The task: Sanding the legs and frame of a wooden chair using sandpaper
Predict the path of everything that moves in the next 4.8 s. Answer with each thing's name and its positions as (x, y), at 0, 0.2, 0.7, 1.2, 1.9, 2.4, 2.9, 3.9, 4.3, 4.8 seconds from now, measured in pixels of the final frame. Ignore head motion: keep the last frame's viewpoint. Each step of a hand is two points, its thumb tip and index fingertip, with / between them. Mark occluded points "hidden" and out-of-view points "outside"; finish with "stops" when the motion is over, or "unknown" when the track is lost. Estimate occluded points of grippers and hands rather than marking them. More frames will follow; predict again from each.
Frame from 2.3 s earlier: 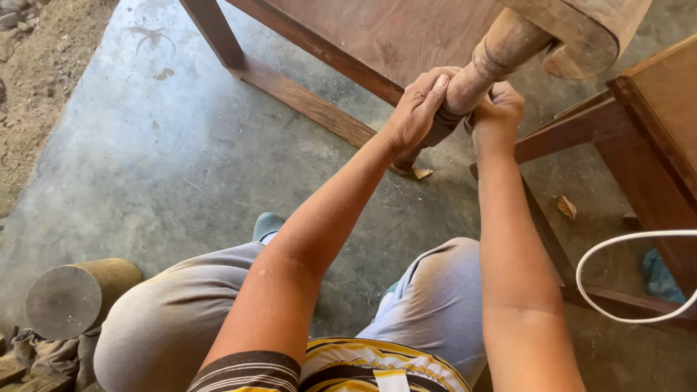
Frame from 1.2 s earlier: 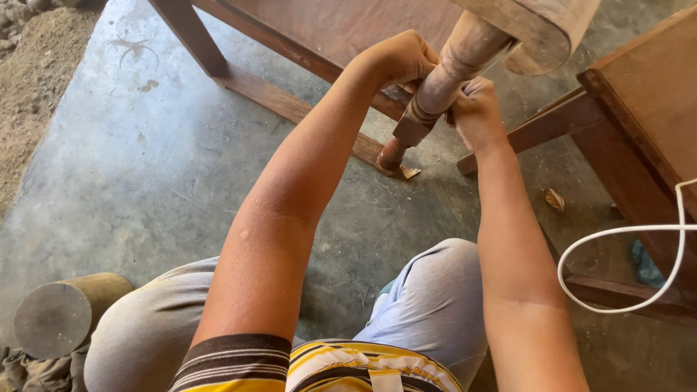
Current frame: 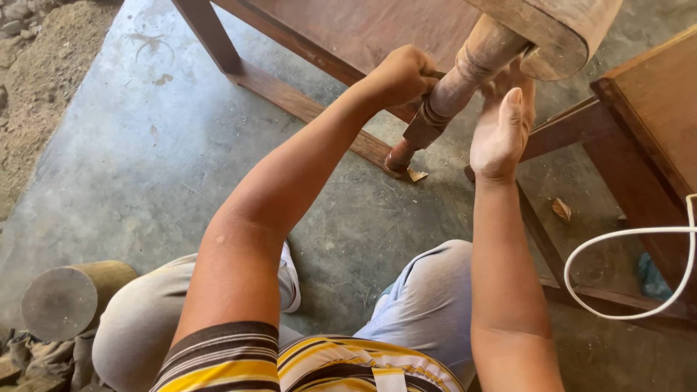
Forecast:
piece of sandpaper: (432, 75) (430, 80) (424, 81) (415, 94) (403, 134) (409, 94) (413, 85) (420, 172) (462, 133) (450, 130)
left hand: (434, 88)/(431, 94) (437, 90)/(435, 93) (422, 90)/(424, 99) (418, 105)/(421, 112) (407, 152)/(403, 160) (407, 109)/(408, 117) (407, 101)/(411, 106) (410, 178)/(410, 166) (409, 75)/(402, 86) (437, 62)/(433, 96)
right hand: (512, 92)/(510, 46) (508, 67)/(481, 39) (502, 64)/(481, 32) (503, 64)/(480, 31) (486, 71)/(473, 34) (487, 68)/(462, 43) (484, 71)/(458, 47) (410, 184)/(412, 175) (466, 129)/(463, 142) (464, 113)/(461, 114)

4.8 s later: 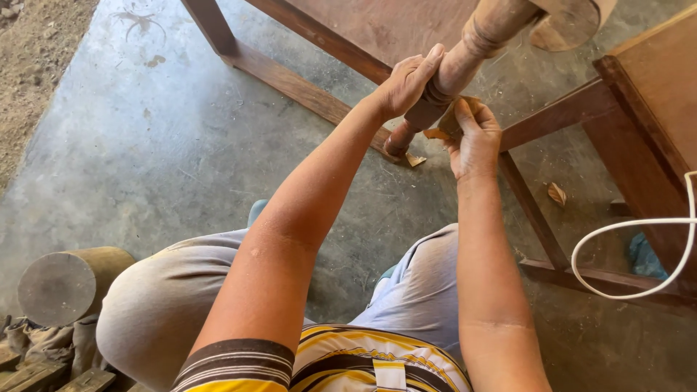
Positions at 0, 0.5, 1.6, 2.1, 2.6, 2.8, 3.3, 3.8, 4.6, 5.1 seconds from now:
piece of sandpaper: (451, 120) (455, 111) (370, 149) (438, 142) (452, 140) (462, 139) (471, 141) (474, 121) (469, 128) (466, 132)
left hand: (438, 50)/(433, 85) (440, 60)/(466, 53) (420, 44)/(452, 39) (433, 139)/(434, 133) (438, 136)/(447, 131) (451, 142)/(458, 117) (466, 146)/(464, 134) (476, 42)/(483, 30) (469, 73)/(484, 37) (480, 75)/(496, 51)
right hand: (464, 103)/(462, 104) (459, 71)/(462, 88) (379, 138)/(378, 145) (455, 131)/(454, 124) (470, 140)/(466, 140) (482, 135)/(477, 133) (486, 154)/(472, 138) (465, 129)/(473, 109) (466, 129)/(464, 111) (490, 126)/(491, 117)

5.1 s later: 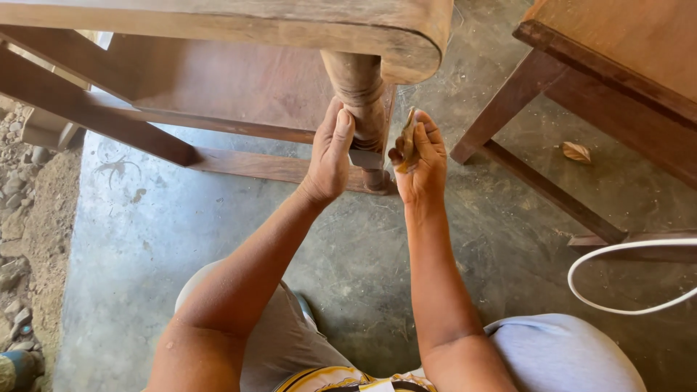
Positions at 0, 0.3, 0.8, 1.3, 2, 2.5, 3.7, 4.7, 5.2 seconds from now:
piece of sandpaper: (405, 143) (426, 151) (418, 166) (416, 156) (411, 151) (427, 138) (411, 132) (431, 131) hidden
left hand: (354, 112)/(363, 79) (399, 164)/(404, 168) (410, 154)/(405, 152) (413, 163)/(401, 136) (421, 173)/(405, 160) (405, 149)/(406, 144) (403, 142)/(397, 125) (397, 152)/(398, 143) (372, 111)/(373, 75)
right hand: (424, 127)/(421, 118) (435, 133)/(415, 127) (450, 136)/(401, 124) (426, 150)/(439, 133) (430, 130)/(424, 140) (441, 130)/(445, 141) (404, 142)/(414, 144) (433, 127)/(424, 113) (401, 147)/(397, 118)

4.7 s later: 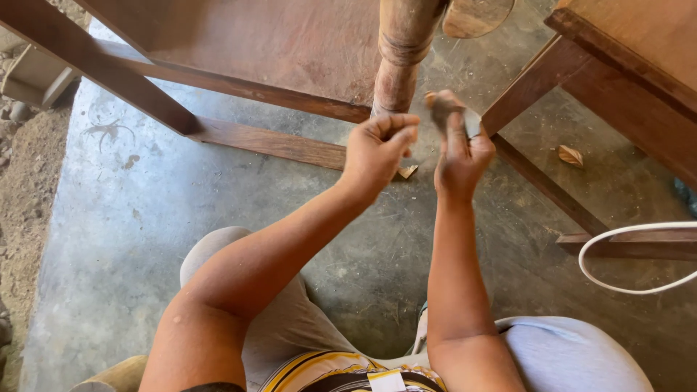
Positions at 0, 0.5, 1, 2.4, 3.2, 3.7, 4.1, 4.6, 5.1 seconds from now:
piece of sandpaper: (451, 114) hidden hidden hidden hidden (401, 172) (420, 150) (383, 141) (411, 142)
left hand: (415, 133)/(417, 124) (399, 84)/(401, 49) (391, 76)/(403, 52) (389, 75)/(408, 64) (390, 74)/(404, 55) (343, 90)/(346, 91) (371, 59)/(361, 33) (380, 118)/(364, 98) (364, 80)/(364, 70)
right hand: (454, 110)/(446, 96) (418, 129)/(414, 101) (416, 128)/(414, 103) (415, 124)/(423, 89) (416, 133)/(414, 108) (408, 174)/(402, 171) (430, 149)/(431, 139) (397, 144)/(396, 123) (416, 146)/(428, 130)

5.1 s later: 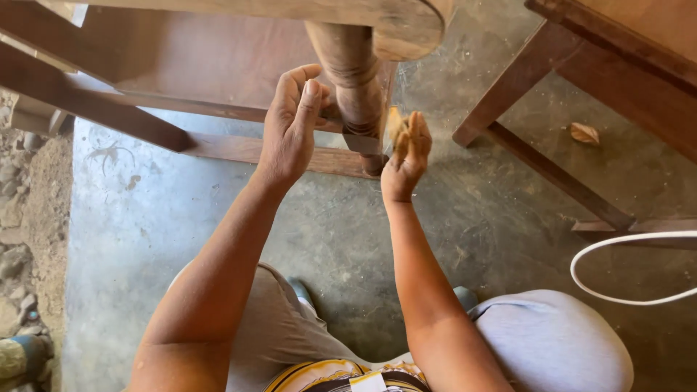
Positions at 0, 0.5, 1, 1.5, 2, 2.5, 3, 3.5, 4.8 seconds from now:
piece of sandpaper: (395, 131) (396, 138) (397, 145) (397, 151) (405, 138) (396, 135) (402, 149) (397, 142) (403, 151)
left hand: (313, 86)/(319, 70) (324, 71)/(327, 30) (336, 90)/(354, 49) (349, 104)/(370, 69) (358, 90)/(391, 68) (349, 101)/(367, 68) (354, 96)/(383, 76) (357, 103)/(384, 82) (366, 105)/(393, 83)
right hand: (401, 134)/(411, 115) (378, 143)/(377, 132) (382, 150)/(385, 126) (390, 170)/(398, 152) (399, 159)/(406, 139) (390, 161)/(395, 138) (400, 165)/(402, 149) (398, 155)/(397, 140) (395, 173)/(403, 156)

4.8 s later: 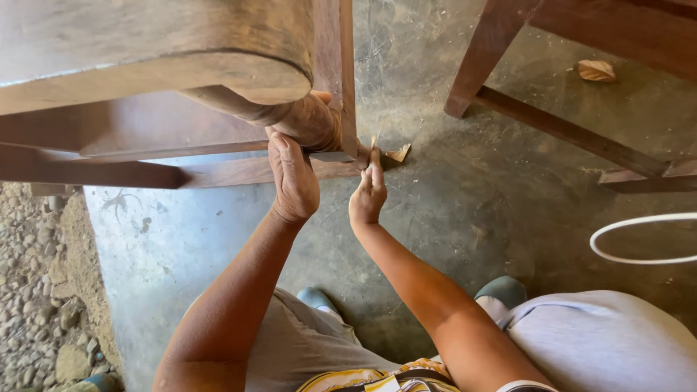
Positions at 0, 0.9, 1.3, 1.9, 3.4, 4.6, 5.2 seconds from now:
piece of sandpaper: (374, 145) hidden hidden hidden (381, 149) (227, 139) (69, 220)
left hand: (281, 133)/(311, 96) (282, 135)/(311, 94) (286, 136)/(267, 103) (282, 136)/(267, 87) (340, 172)/(331, 171) (232, 165)/(212, 142) (92, 226)/(72, 218)
right hand: (370, 170)/(374, 150) (358, 147)/(349, 129) (354, 156)/(346, 136) (356, 122)/(345, 165) (392, 135)/(389, 128) (239, 85)/(254, 112) (256, 70)/(259, 74)

